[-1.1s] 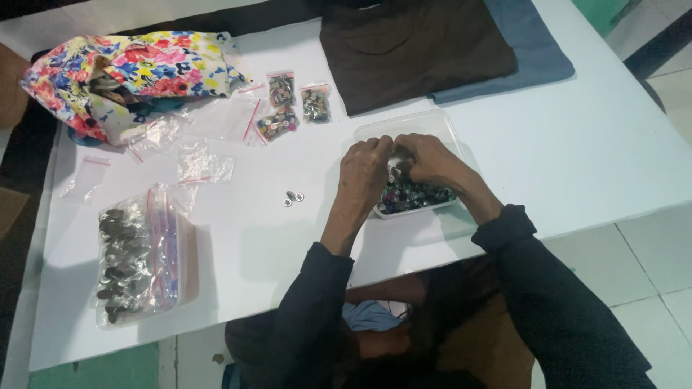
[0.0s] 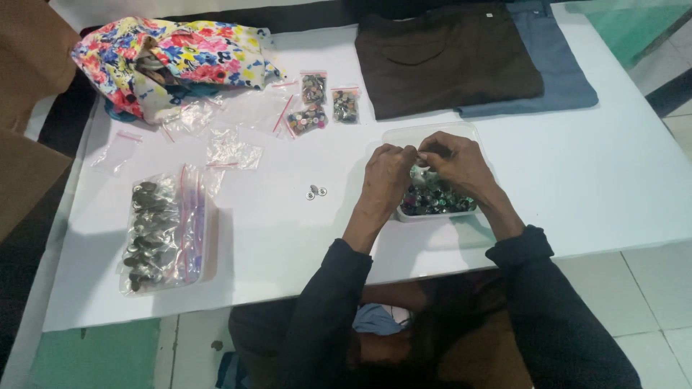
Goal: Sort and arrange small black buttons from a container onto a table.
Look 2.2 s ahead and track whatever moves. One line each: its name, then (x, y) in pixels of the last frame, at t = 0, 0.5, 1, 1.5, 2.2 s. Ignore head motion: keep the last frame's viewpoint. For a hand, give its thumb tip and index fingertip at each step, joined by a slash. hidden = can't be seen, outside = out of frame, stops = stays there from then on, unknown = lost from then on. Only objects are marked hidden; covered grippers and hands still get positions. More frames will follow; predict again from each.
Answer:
small black button: hidden hidden (333, 214) (319, 197) (320, 197)
left hand: (407, 160)/(413, 160) (415, 156)/(423, 152) (318, 207)/(317, 204) (310, 212)/(301, 198) (316, 204)/(306, 189)
right hand: (422, 157)/(418, 147) (425, 148)/(420, 142) (337, 215)/(332, 212) (319, 204)/(321, 190) (322, 199)/(321, 185)

